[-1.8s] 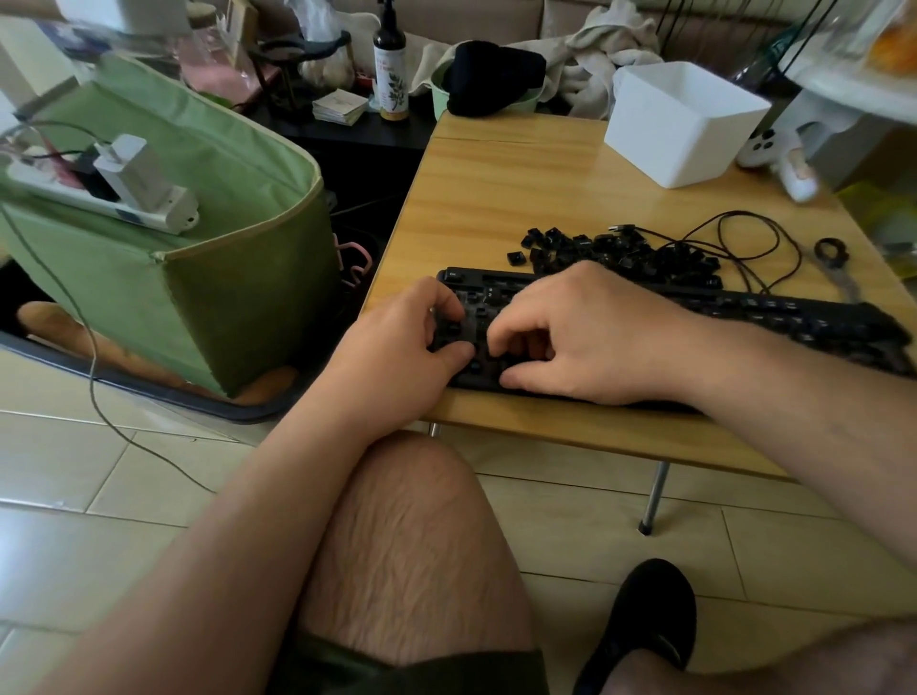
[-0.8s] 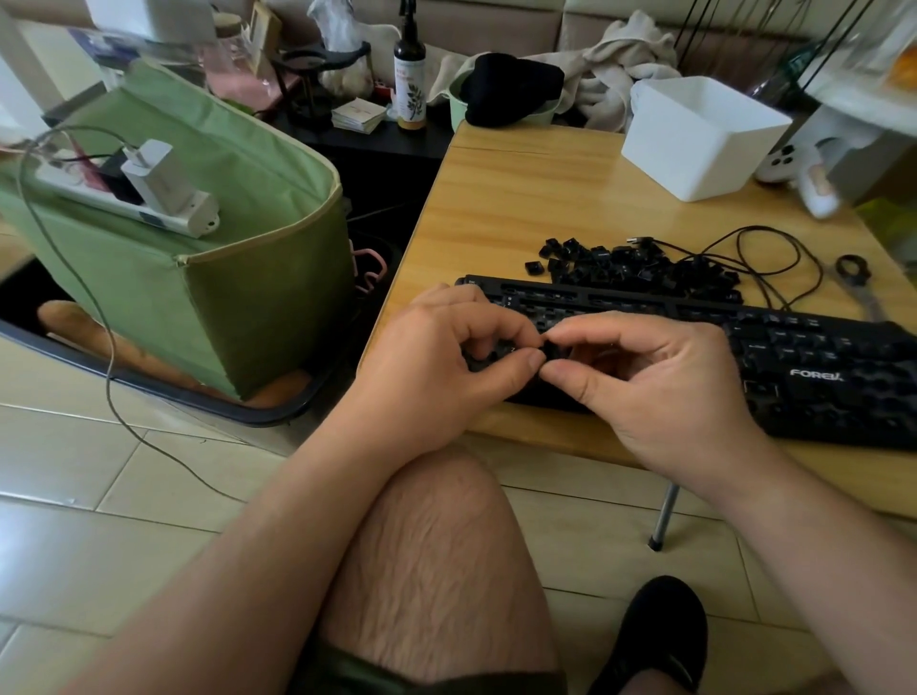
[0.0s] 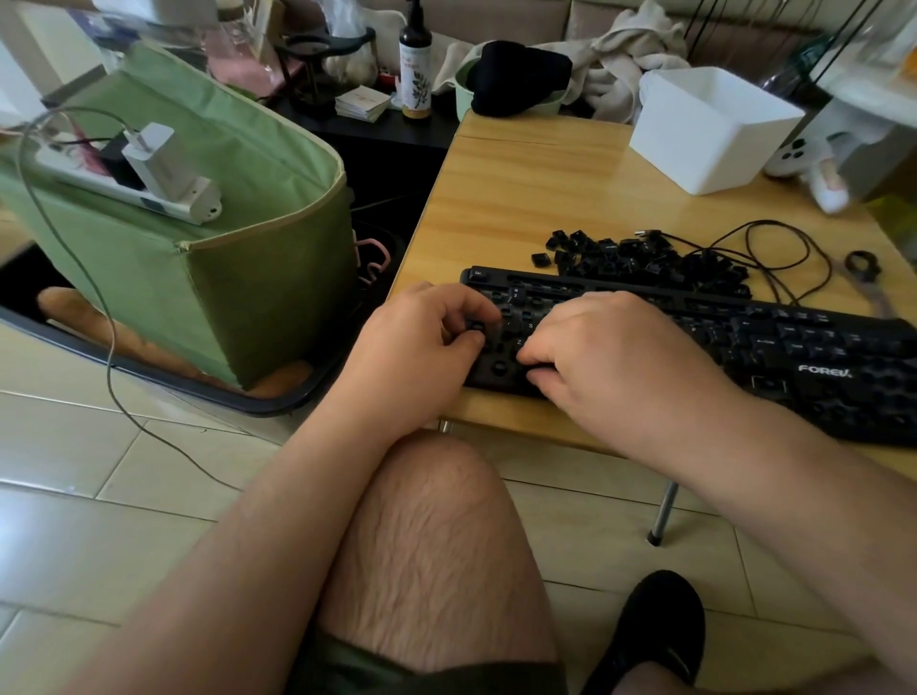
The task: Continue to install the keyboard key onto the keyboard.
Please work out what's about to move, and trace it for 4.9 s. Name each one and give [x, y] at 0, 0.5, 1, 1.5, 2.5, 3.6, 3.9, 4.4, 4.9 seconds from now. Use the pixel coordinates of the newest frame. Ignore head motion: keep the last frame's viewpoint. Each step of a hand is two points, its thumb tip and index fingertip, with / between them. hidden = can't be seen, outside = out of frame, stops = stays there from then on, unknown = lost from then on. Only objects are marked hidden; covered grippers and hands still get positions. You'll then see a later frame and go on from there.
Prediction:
black keycap: hidden hidden hidden hidden hidden [557, 239] [568, 212] [541, 249] [548, 256]
left hand: [477, 333]/[500, 315] [455, 323]/[484, 302] [450, 322]/[476, 290] [449, 322]/[475, 288] [451, 321]/[475, 288] [542, 257]/[530, 255] [562, 222]/[576, 205] [529, 260]/[549, 223] [549, 280]/[537, 210]
right hand: [525, 362]/[520, 365] [560, 357]/[553, 381] [537, 369]/[526, 358] [526, 366]/[518, 361] [528, 385]/[523, 393] [596, 249]/[559, 232] [574, 240]/[555, 185] [548, 267]/[545, 213] [546, 263]/[546, 245]

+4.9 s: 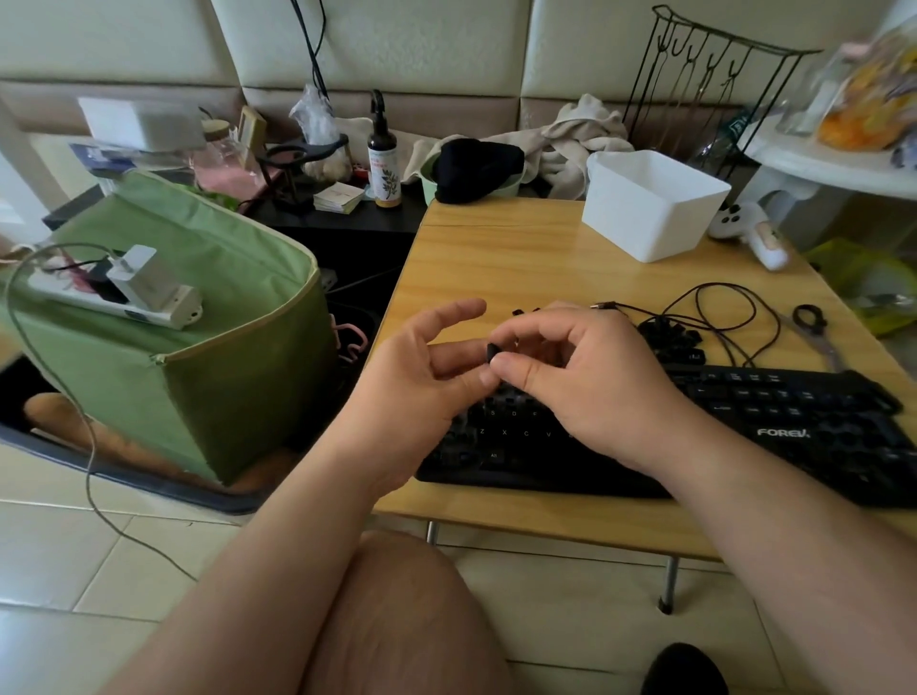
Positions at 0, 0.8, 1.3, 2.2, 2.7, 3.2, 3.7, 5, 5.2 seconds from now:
black keycap: [494, 353] [434, 373] [432, 366] [436, 363] [435, 364] [436, 372] hidden [444, 365] [444, 365]
left hand: [498, 374]/[482, 308] [389, 365]/[385, 324] [414, 372]/[418, 332] [422, 369]/[439, 338] [416, 367]/[427, 325] [422, 381]/[438, 333] [423, 385]/[447, 353] [440, 364]/[423, 312] [446, 362]/[425, 311]
right hand: [493, 360]/[489, 345] [423, 368]/[437, 369] [427, 376]/[435, 380] [453, 379]/[436, 386] [426, 381]/[427, 370] [438, 383]/[423, 373] [445, 377]/[436, 377] [499, 327]/[484, 332] [534, 332]/[515, 325]

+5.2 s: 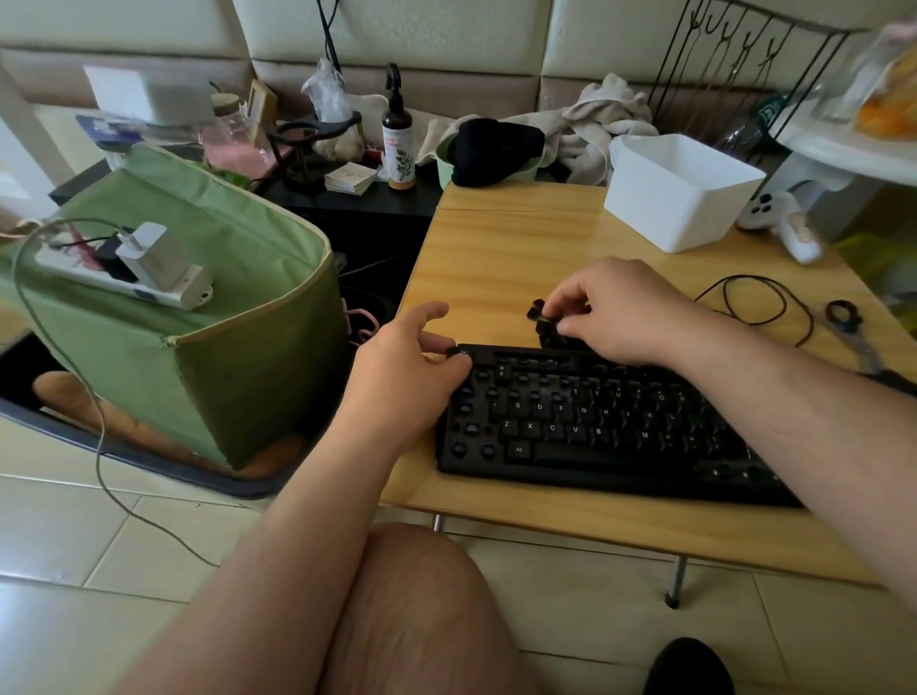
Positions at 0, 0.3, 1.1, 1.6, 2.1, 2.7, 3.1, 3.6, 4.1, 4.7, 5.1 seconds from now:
black keycap: hidden hidden [555, 300] [536, 322] [499, 327] [474, 367] [466, 383] stops
left hand: [467, 352]/[445, 298] [431, 344]/[447, 311] [528, 321]/[524, 297] [534, 335]/[530, 307] [487, 328]/[489, 291] [441, 346]/[435, 309] [446, 367]/[444, 345] [457, 377]/[445, 381] [452, 361]/[444, 370] [490, 324]/[491, 319] [453, 325]/[471, 310]
right hand: [557, 322]/[538, 315] [556, 335]/[519, 338] [554, 303]/[545, 278] [546, 337]/[543, 308] [506, 340]/[514, 325] [476, 370]/[475, 359] [464, 386]/[472, 385] [468, 378]/[473, 392] [516, 327]/[510, 336] [559, 347]/[536, 346] [544, 311]/[522, 309]

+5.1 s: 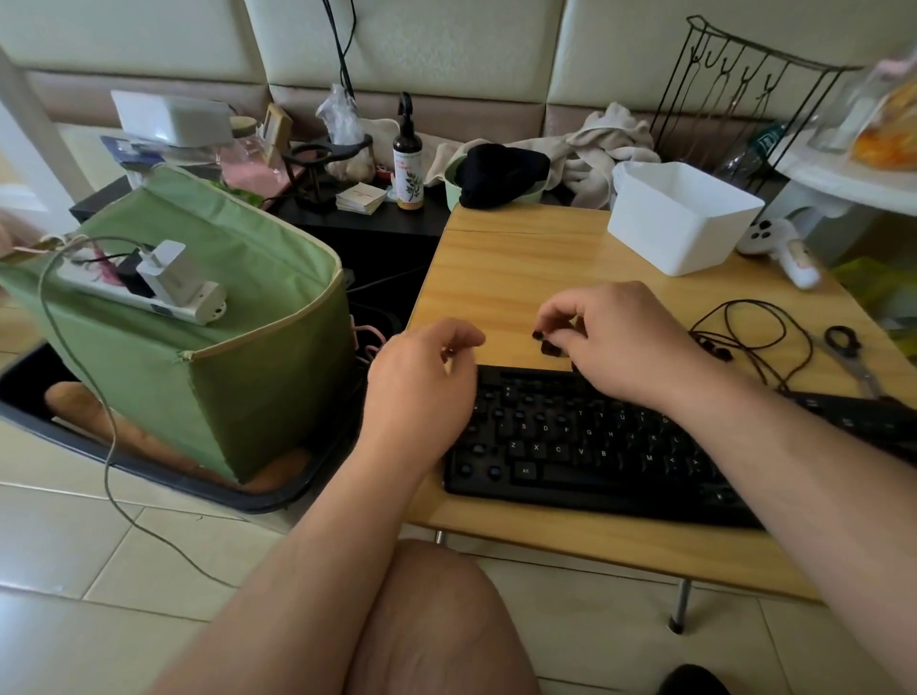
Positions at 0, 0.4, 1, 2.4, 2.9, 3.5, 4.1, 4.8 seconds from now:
black keycap: [549, 340] [456, 348] [485, 310] [526, 409] [524, 407] [521, 406] [523, 409] hidden
left hand: [461, 345]/[479, 331] [429, 348]/[447, 317] [477, 310]/[497, 296] [505, 372]/[499, 371] [525, 392]/[498, 375] [524, 392]/[496, 372] [499, 356]/[498, 344] [562, 308]/[564, 338]
right hand: [549, 333]/[529, 331] [512, 331]/[478, 325] [489, 324]/[487, 280] [524, 415]/[529, 406] [520, 422]/[524, 407] [541, 402]/[524, 409] [574, 332]/[568, 336] [565, 331]/[556, 298]

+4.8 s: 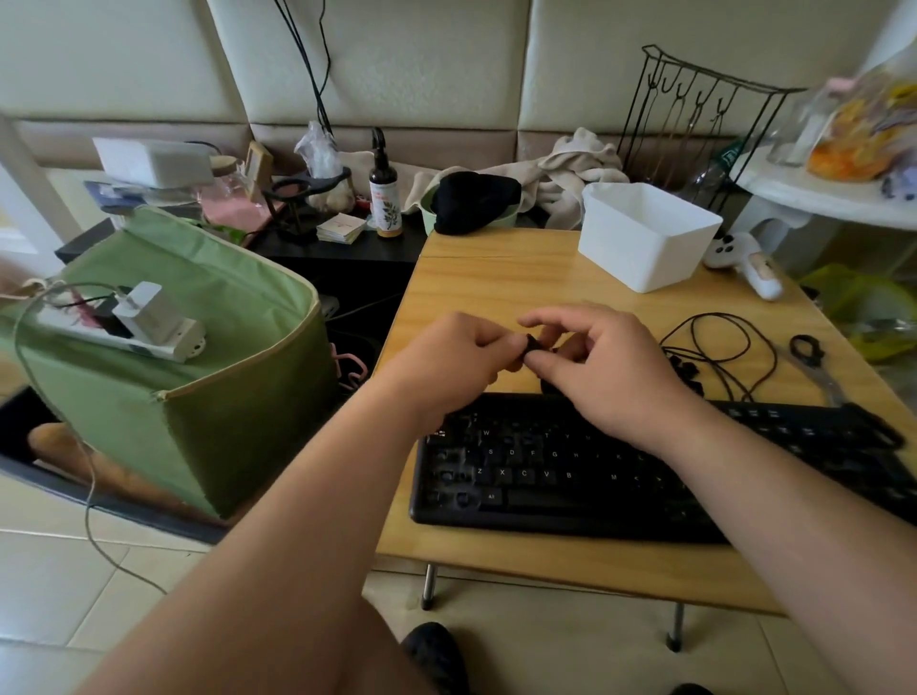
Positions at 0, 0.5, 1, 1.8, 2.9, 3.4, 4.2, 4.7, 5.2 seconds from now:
black keycap: [532, 345] [523, 353] [510, 387] [460, 487] [454, 485] [453, 486] [454, 488] stops
left hand: [522, 333]/[526, 362] [502, 335]/[530, 370] [488, 367]/[493, 400] [455, 487]/[429, 433] [444, 482]/[415, 433] [444, 483]/[416, 433] [449, 490]/[415, 433] stops
right hand: [525, 355]/[514, 324] [518, 368]/[518, 335] [504, 403]/[505, 379] [447, 506]/[461, 491] [448, 496]/[452, 484] [453, 495]/[462, 494] [476, 477]/[468, 487] [448, 497]/[458, 501] [451, 516]/[460, 502]

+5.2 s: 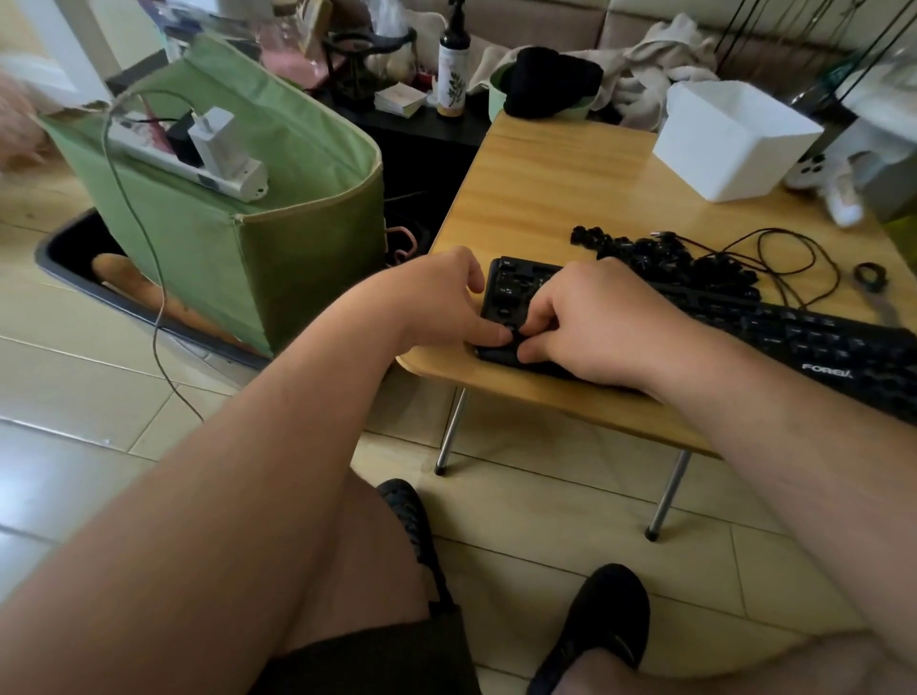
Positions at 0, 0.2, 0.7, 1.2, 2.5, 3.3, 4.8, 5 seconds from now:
black keycap: [517, 338] [516, 336] [516, 338] [549, 322] [534, 345] stops
left hand: [509, 340]/[480, 290] [510, 338]/[481, 290] [510, 342]/[482, 292] [514, 342]/[489, 300] [538, 338]/[543, 328] [522, 342]/[528, 340] [565, 237]/[560, 217] [573, 231]/[571, 219]
right hand: [511, 355]/[520, 346] [517, 348]/[531, 336] [508, 362]/[536, 341] [553, 321]/[540, 313] [550, 350]/[550, 343] [547, 355]/[543, 353] [599, 265]/[621, 267] [602, 250]/[614, 247]

